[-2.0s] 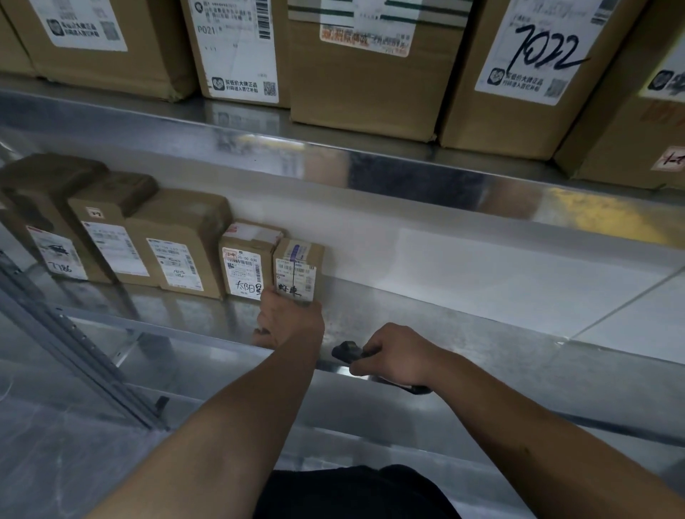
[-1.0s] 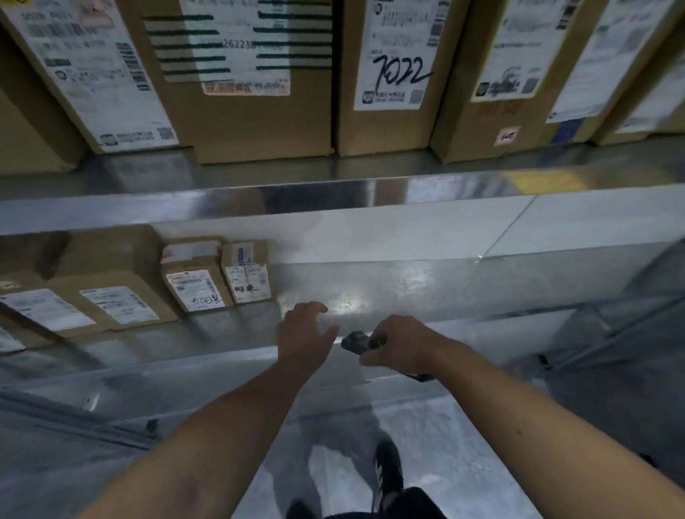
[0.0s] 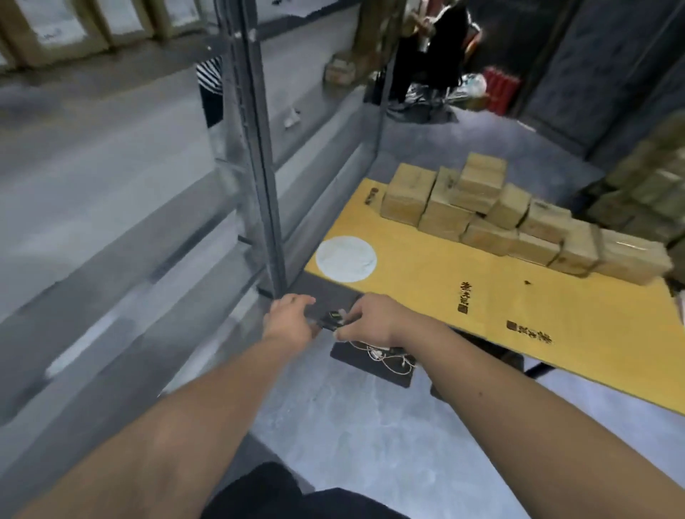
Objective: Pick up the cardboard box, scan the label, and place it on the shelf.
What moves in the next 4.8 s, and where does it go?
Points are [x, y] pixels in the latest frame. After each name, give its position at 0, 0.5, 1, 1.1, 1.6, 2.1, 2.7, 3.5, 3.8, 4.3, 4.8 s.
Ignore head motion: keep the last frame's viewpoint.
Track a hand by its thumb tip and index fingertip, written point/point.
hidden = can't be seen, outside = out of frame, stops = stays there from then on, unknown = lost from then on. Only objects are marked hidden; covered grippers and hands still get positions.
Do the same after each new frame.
black handheld barcode scanner: [338, 320] [425, 238] [431, 190] [431, 193] [427, 219] [433, 239] [432, 232] [413, 222] [415, 225] [425, 231] [434, 236]
cardboard box with green print: [408, 194] [408, 194] [417, 181] [416, 182] [403, 205] [410, 221] [405, 228] [402, 227] [410, 234] [425, 241] [432, 239]
left hand: [315, 323]/[311, 299] [398, 242]/[388, 226] [414, 202]/[412, 178] [414, 208]/[410, 182] [416, 231]/[393, 212] [413, 233]/[391, 226] [370, 231]/[382, 221] [391, 235]/[391, 200] [402, 239]/[400, 210] [402, 240]/[418, 220] [425, 252]/[423, 221]
right hand: [333, 335]/[356, 337] [420, 242]/[434, 254] [426, 191]/[432, 201] [427, 193]/[433, 204] [423, 218]/[430, 232] [431, 239]/[441, 255] [430, 233]/[440, 249] [409, 225]/[415, 234] [411, 227]/[420, 239] [418, 234]/[431, 247] [428, 237]/[432, 246]

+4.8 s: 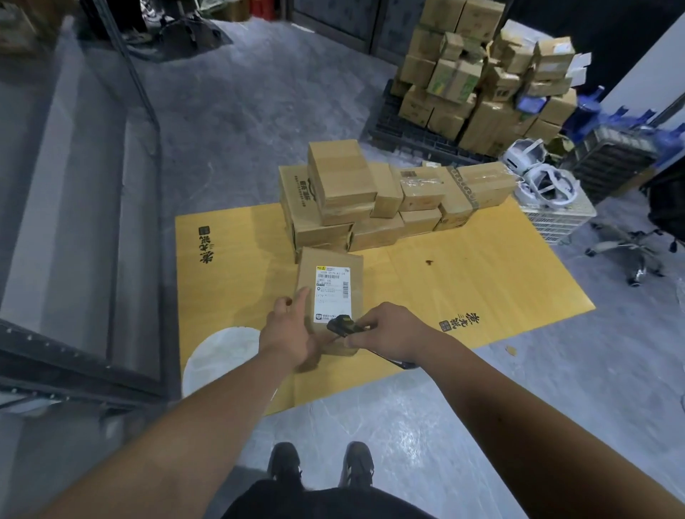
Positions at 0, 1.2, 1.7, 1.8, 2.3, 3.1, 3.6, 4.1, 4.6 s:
black handheld barcode scanner: [349, 327] [362, 347] [366, 355] [368, 351] [362, 336] outside outside hidden hidden
cardboard box with green print: [331, 297] [325, 305] [324, 306] [325, 307] [328, 307] outside hidden hidden hidden
left hand: [338, 332]/[308, 282] [344, 349]/[296, 287] [345, 346]/[297, 288] [346, 347]/[298, 287] [346, 346]/[293, 292] outside unknown
right hand: [345, 338]/[353, 341] [361, 352]/[388, 359] [364, 362]/[390, 370] [370, 357]/[394, 366] [367, 346]/[375, 355] outside/[300, 504] outside unknown

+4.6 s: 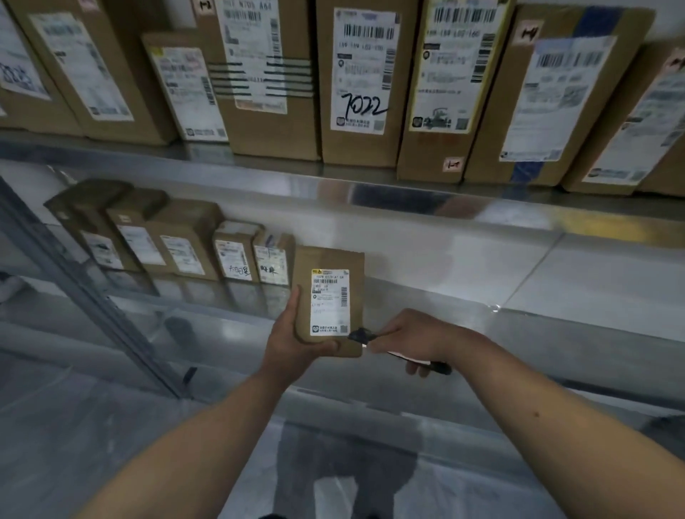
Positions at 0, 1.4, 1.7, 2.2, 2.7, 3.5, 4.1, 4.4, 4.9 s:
black handheld barcode scanner: [367, 338] [334, 319] [329, 313] [335, 316] [343, 323] [333, 345] [476, 490] outside outside
cardboard box with green print: [330, 301] [326, 260] [319, 257] [315, 254] [312, 258] [309, 260] [309, 260] hidden hidden
left hand: [338, 351]/[296, 292] [314, 295]/[295, 276] [292, 286]/[279, 270] [342, 290]/[277, 263] [341, 290]/[272, 271] [328, 330]/[315, 319] [459, 449]/[463, 420] outside outside
right hand: [367, 347]/[377, 353] [333, 323]/[336, 329] [328, 317]/[333, 323] [334, 320]/[337, 325] [342, 328]/[346, 333] [331, 350]/[336, 358] [472, 503]/[477, 516] outside outside

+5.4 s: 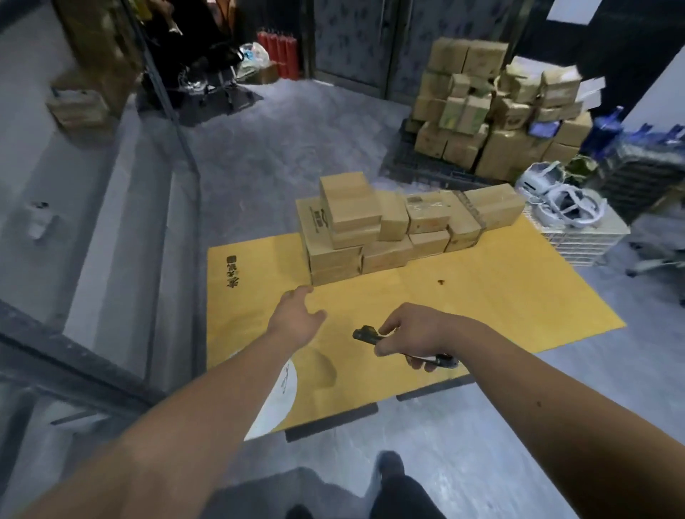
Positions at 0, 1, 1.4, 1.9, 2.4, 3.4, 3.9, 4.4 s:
black handheld barcode scanner: [372, 337] [412, 235] [379, 247] [329, 316] [330, 368] [322, 373] [342, 366] [340, 350]
cardboard box with blue-and-white label: [350, 208] [347, 197] [327, 202] [268, 282] [285, 336] [281, 343] [302, 316] [303, 320]
left hand: [324, 307]/[310, 286] [381, 208]/[340, 191] [359, 214]/[315, 195] [292, 299]/[252, 276] [282, 354]/[261, 338] [277, 379]/[234, 319] [309, 331]/[285, 287] [310, 344]/[280, 306]
right hand: [375, 349]/[384, 342] [420, 239]/[414, 239] [383, 252]/[380, 247] [328, 329]/[330, 299] [331, 387]/[332, 350] [323, 388]/[326, 352] [342, 380]/[348, 349] [340, 363]/[347, 339]

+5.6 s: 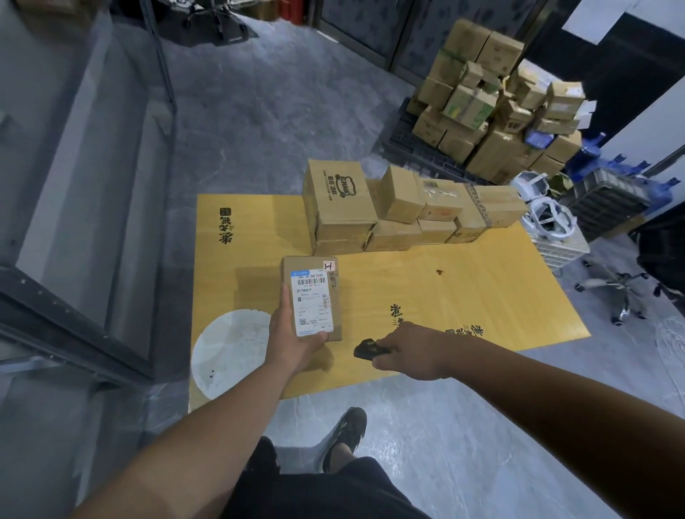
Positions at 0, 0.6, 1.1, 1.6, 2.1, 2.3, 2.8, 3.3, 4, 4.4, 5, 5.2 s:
black handheld barcode scanner: [372, 350] [364, 343] [310, 369] outside outside hidden hidden hidden hidden hidden hidden hidden
cardboard box with blue-and-white label: [311, 299] [302, 293] [227, 364] outside hidden hidden hidden hidden hidden hidden hidden hidden
left hand: [326, 336]/[285, 281] [317, 330]/[268, 284] [263, 376]/[176, 374] outside unknown
right hand: [375, 359]/[391, 365] [365, 351]/[371, 353] [321, 386]/[332, 367] outside outside unknown

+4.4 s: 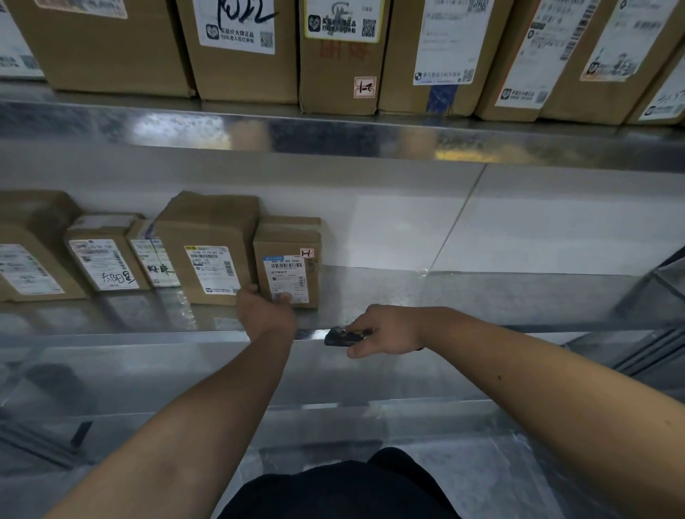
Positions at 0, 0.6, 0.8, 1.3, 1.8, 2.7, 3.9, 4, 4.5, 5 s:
black handheld barcode scanner: [344, 338] [384, 353] [441, 393] outside outside outside outside outside outside outside
left hand: [286, 297]/[258, 289] [349, 329]/[343, 325] [397, 350]/[393, 327] [658, 473]/[633, 438] outside outside outside outside outside outside
right hand: [343, 349]/[355, 346] [382, 367]/[391, 366] [438, 406]/[446, 406] outside outside outside outside outside outside outside

